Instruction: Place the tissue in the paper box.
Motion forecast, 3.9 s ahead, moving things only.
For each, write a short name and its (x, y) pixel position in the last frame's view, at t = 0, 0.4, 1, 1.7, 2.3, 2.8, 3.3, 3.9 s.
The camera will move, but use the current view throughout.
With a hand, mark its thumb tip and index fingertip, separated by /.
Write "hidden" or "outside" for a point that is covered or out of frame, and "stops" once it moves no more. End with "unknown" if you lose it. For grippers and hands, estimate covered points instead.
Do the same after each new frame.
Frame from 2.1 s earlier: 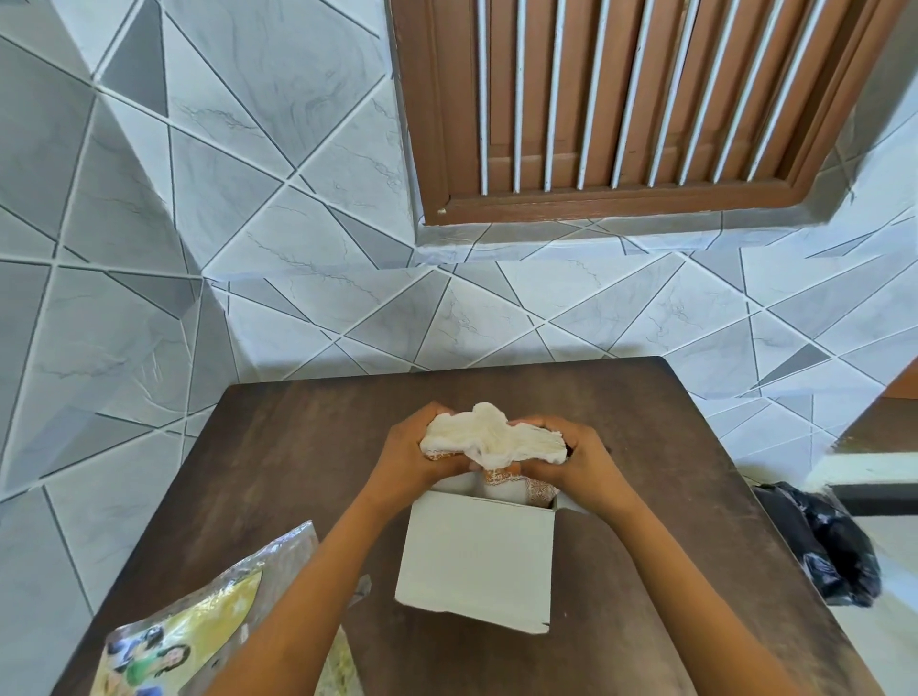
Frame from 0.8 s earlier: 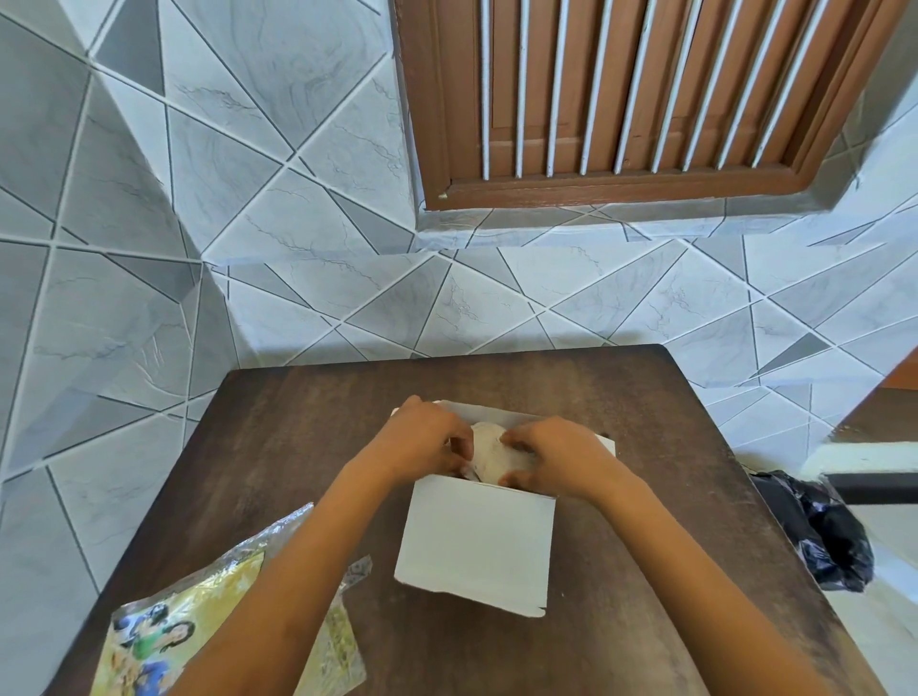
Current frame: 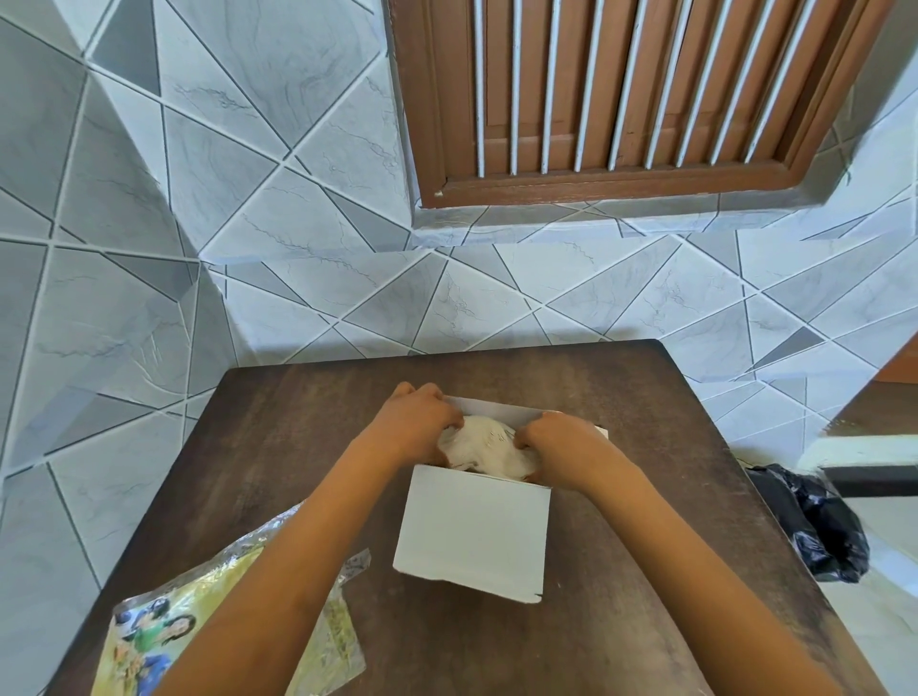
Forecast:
black paper box with orange triangles and white interior: (486, 459) (486, 454) (480, 456) (479, 446) (484, 448) (473, 484) (471, 475) (474, 472)
left hand: (451, 458)/(466, 417) (441, 412)/(449, 374) (412, 405)/(414, 410) (485, 503)/(473, 491) (462, 455)/(444, 404) (429, 493)/(404, 483) (453, 525)/(449, 457) (449, 521)/(448, 456)
right hand: (528, 465)/(524, 450) (533, 433)/(537, 380) (520, 394)/(522, 380) (549, 465)/(538, 428) (498, 479)/(550, 434) (496, 457)/(530, 409) (509, 508)/(528, 422) (545, 509)/(531, 418)

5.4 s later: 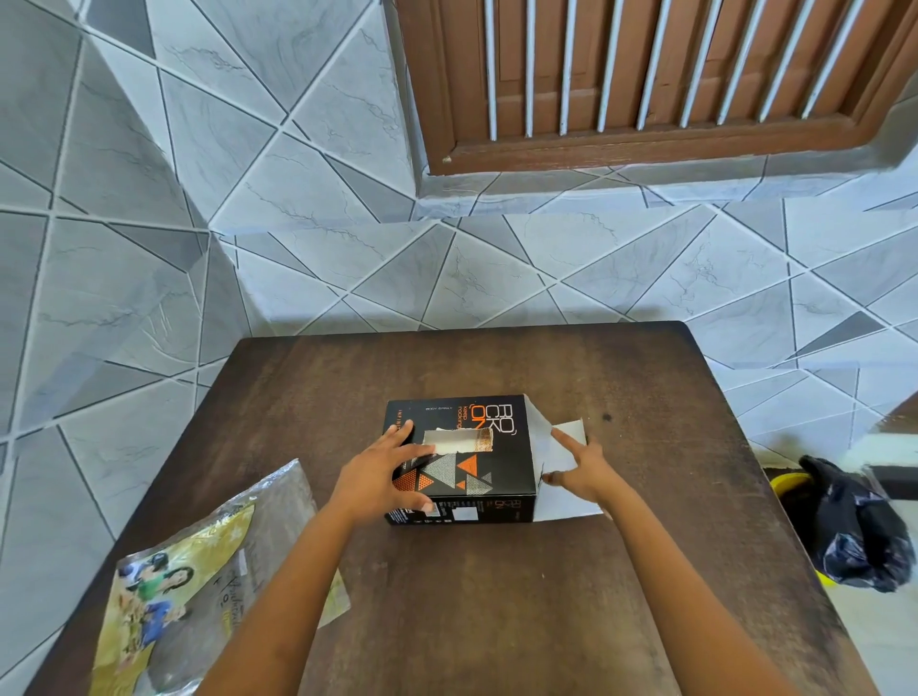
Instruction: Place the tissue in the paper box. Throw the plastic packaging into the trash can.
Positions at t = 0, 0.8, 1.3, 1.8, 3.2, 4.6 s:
black paper box with orange triangles and white interior: (459, 456) (461, 461) (460, 463) (455, 464) (433, 341) (423, 360)
clear and yellow plastic packaging: (215, 581) (215, 581) (215, 581) (215, 581) (215, 581) (268, 536)
left hand: (437, 500)/(434, 437) (433, 505)/(436, 441) (434, 505)/(436, 441) (432, 504)/(432, 438) (413, 358)/(405, 329) (167, 605)/(139, 583)
right hand: (543, 475)/(550, 428) (553, 437)/(556, 427) (543, 438)/(544, 425) (505, 460)/(536, 428) (461, 358)/(487, 328) (273, 601)/(294, 557)

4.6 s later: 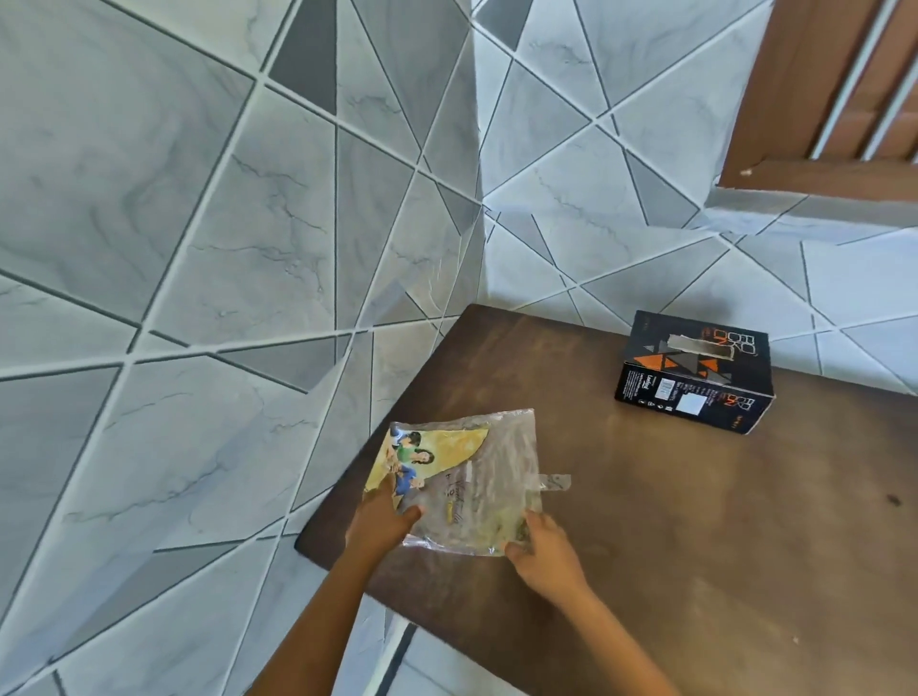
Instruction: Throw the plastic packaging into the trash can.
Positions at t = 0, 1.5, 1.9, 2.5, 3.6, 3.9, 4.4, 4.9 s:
clear and yellow plastic packaging: (459, 481) (619, 457) (643, 455) (658, 486) (663, 492) (834, 588) outside outside
left hand: (424, 503)/(398, 476) (572, 452)/(585, 457) (643, 498)/(646, 498) (673, 535)/(676, 484) (638, 481)/(652, 468) (804, 583)/(831, 580) outside outside
right hand: (506, 538)/(520, 508) (607, 505)/(608, 470) (654, 485)/(640, 467) (682, 477)/(694, 454) (636, 553)/(685, 486) (840, 646)/(878, 592) outside outside

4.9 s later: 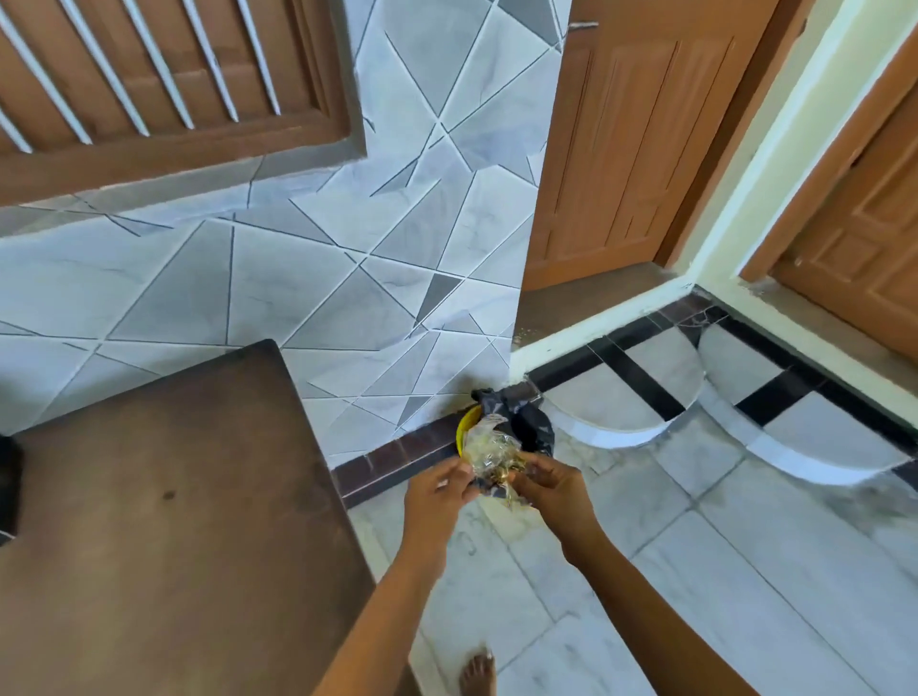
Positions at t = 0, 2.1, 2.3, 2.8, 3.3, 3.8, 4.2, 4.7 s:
clear and yellow plastic packaging: (493, 456) (498, 420) (496, 430) (500, 403) stops
black trash bag: (522, 425) (522, 425) (522, 425) (508, 427) (505, 416) (490, 409) (494, 423) (507, 413)
left hand: (470, 463)/(477, 459) (488, 453)/(486, 461) (486, 462)/(481, 469) (487, 441)/(479, 439) (473, 431)/(463, 426) (443, 446)/(439, 436) (469, 494)/(453, 474) (467, 467)/(460, 466)
right hand: (510, 480)/(504, 459) (501, 454)/(502, 454) (501, 460)/(504, 459) (511, 442)/(506, 443) (505, 416)/(502, 411) (506, 402)/(502, 399) (513, 424)/(523, 408) (540, 434)/(550, 431)

